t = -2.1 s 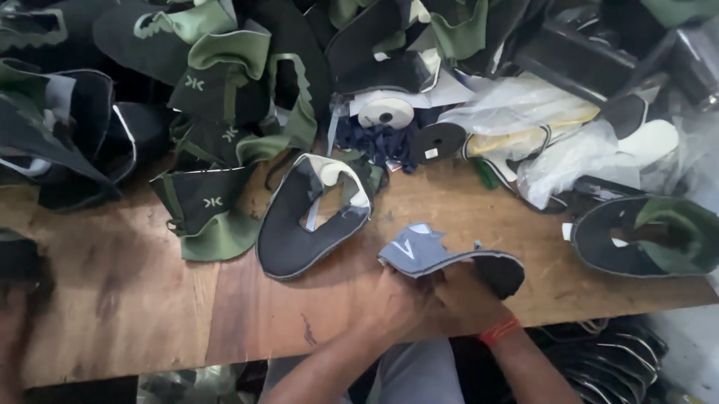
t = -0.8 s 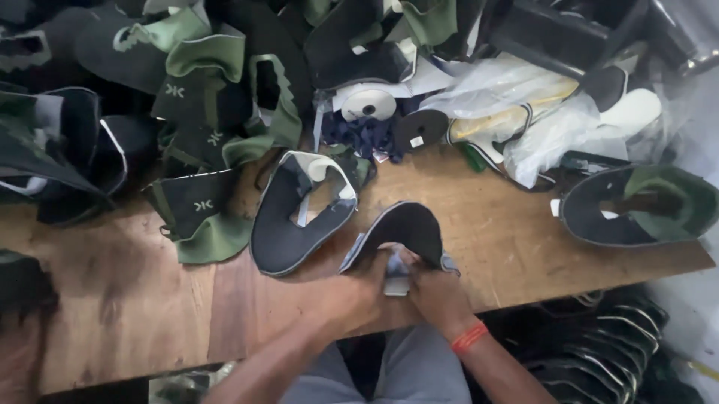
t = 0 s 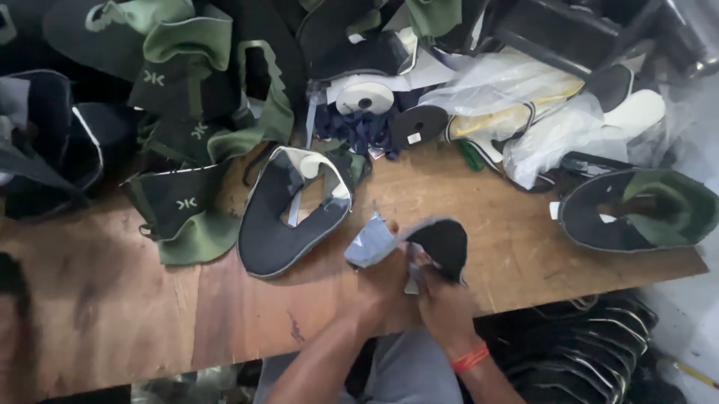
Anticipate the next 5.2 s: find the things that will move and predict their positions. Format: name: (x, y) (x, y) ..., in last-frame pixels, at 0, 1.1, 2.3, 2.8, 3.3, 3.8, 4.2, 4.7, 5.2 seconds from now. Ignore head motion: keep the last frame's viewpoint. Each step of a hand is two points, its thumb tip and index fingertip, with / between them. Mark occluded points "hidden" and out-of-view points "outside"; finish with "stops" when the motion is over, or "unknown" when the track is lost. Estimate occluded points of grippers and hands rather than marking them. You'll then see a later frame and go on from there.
grey-blue shoe upper with white logo: (409, 245) (407, 260) (407, 259) (434, 258) (366, 246) (355, 253) (367, 254) stops
left hand: (405, 253)/(406, 228) (381, 295)/(392, 266) (398, 311)/(402, 303) (409, 298)/(420, 282) (375, 270)/(379, 256) (368, 266)/(381, 246) (399, 300)/(397, 238) (396, 260)/(394, 235) (384, 248)/(387, 236)
right hand: (419, 281)/(418, 269) (432, 292)/(414, 268) (415, 290)/(417, 258) (415, 280)/(406, 254) (400, 280)/(400, 264) (402, 270)/(403, 251) (415, 276)/(404, 251) (410, 263)/(405, 252) (406, 275)/(401, 260)

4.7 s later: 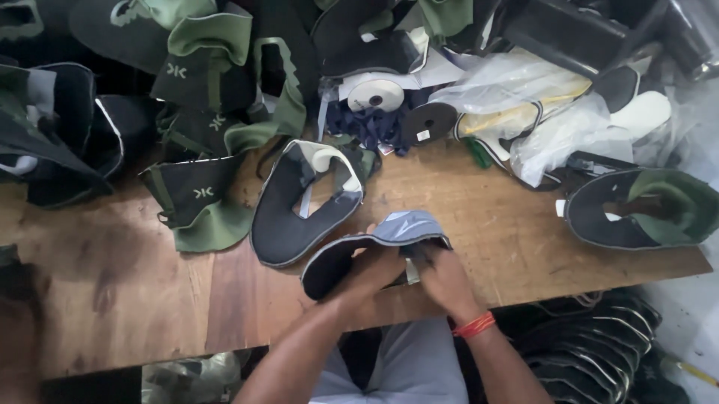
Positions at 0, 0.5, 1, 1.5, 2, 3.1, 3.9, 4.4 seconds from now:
grey-blue shoe upper with white logo: (375, 247) (376, 250) (381, 268) (382, 268) (373, 255) (442, 260) (442, 245) (442, 256)
left hand: (402, 253)/(401, 229) (391, 241)/(394, 230) (383, 278)/(386, 248) (395, 314)/(401, 293) (394, 295)/(408, 270) (389, 264)/(393, 248) (398, 270)/(400, 258) (399, 293)/(405, 264)
right hand: (417, 256)/(412, 245) (412, 267)/(408, 253) (399, 308)/(409, 279) (394, 289)/(392, 269) (424, 255)/(405, 224) (427, 266)/(417, 239) (426, 256)/(416, 235) (429, 257)/(419, 239)

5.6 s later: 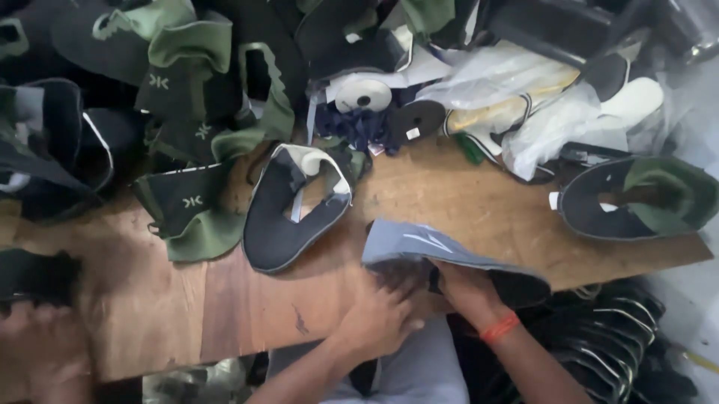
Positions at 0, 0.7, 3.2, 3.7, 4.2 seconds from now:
grey-blue shoe upper with white logo: (449, 258) (446, 261) (596, 387) hidden hidden
left hand: (420, 328)/(419, 290) (424, 333)/(430, 303) (400, 298)/(404, 302) (301, 241)/(288, 226) (254, 226)/(245, 233)
right hand: (442, 274)/(425, 251) (424, 327)/(412, 301) outside unknown

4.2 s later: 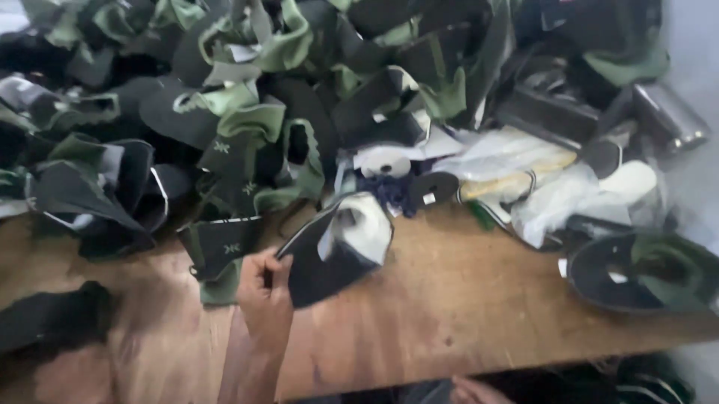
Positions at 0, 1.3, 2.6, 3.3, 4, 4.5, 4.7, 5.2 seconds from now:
black and green shoe upper with white heel lining: (335, 249) (406, 326) (376, 291) (413, 263) (415, 269) (423, 259) (427, 256) (423, 294)
left hand: (289, 259)/(281, 265) (408, 262)/(410, 250) (384, 311)/(391, 296) (395, 298)/(398, 286) (415, 315)/(409, 281) (415, 317)/(408, 283) (418, 319)/(409, 288) (423, 334)/(418, 298)
right hand: outside/(458, 387) (458, 395)/(443, 365) (432, 321)/(438, 324) (421, 303)/(423, 289) (415, 289)/(428, 285) (415, 278)/(420, 276) (409, 280)/(422, 276) (419, 312)/(413, 310)

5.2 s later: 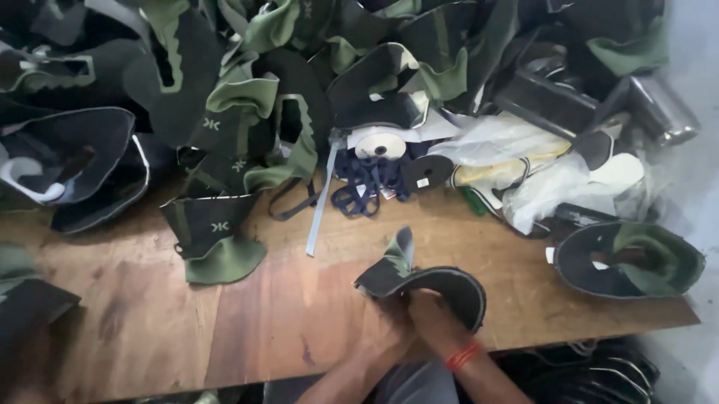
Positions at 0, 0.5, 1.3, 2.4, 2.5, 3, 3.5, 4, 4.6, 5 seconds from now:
black and green shoe upper with white heel lining: (420, 285) (418, 291) (438, 298) (403, 303) (403, 299) (412, 288) (417, 286) (410, 296) (401, 297) (404, 288)
left hand: (419, 324)/(414, 289) (434, 317)/(434, 273) (406, 315)/(405, 310) (391, 322)/(391, 301) (393, 313)/(387, 291) (407, 304)/(396, 271) (435, 311)/(418, 251) (416, 308)/(421, 293) (394, 303)/(382, 276) (402, 296)/(386, 292)
right hand: (412, 302)/(405, 299) (412, 304)/(408, 283) (415, 328)/(415, 295) (416, 335)/(411, 303) (422, 341)/(424, 337) (424, 321)/(424, 314) (430, 317)/(427, 301) (419, 336)/(415, 317) (419, 332)/(410, 308) (418, 317)/(410, 289)

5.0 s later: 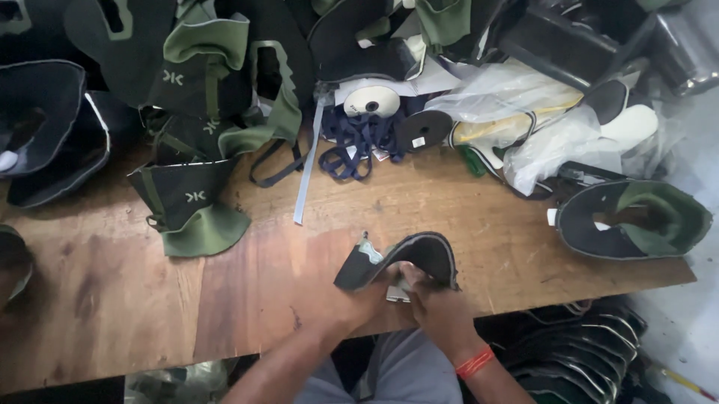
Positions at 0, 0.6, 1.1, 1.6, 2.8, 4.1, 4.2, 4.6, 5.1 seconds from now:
black and green shoe upper with white heel lining: (398, 263) (402, 264) (399, 278) (405, 267) (419, 249) (352, 248) stops
left hand: (395, 272)/(378, 266) (401, 280)/(403, 268) (383, 309)/(396, 275) (386, 310)/(401, 280) (370, 271)/(373, 261) (376, 253)/(379, 243) (376, 260)/(381, 247) (383, 259)/(385, 251) (356, 261)/(360, 254)
right hand: (411, 291)/(404, 264) (417, 298)/(405, 271) (423, 309)/(412, 285) (403, 313)/(401, 275) (386, 295)/(383, 274) (385, 260)/(389, 251) (385, 264)/(390, 252) (385, 260)/(392, 258) (397, 280)/(395, 255)

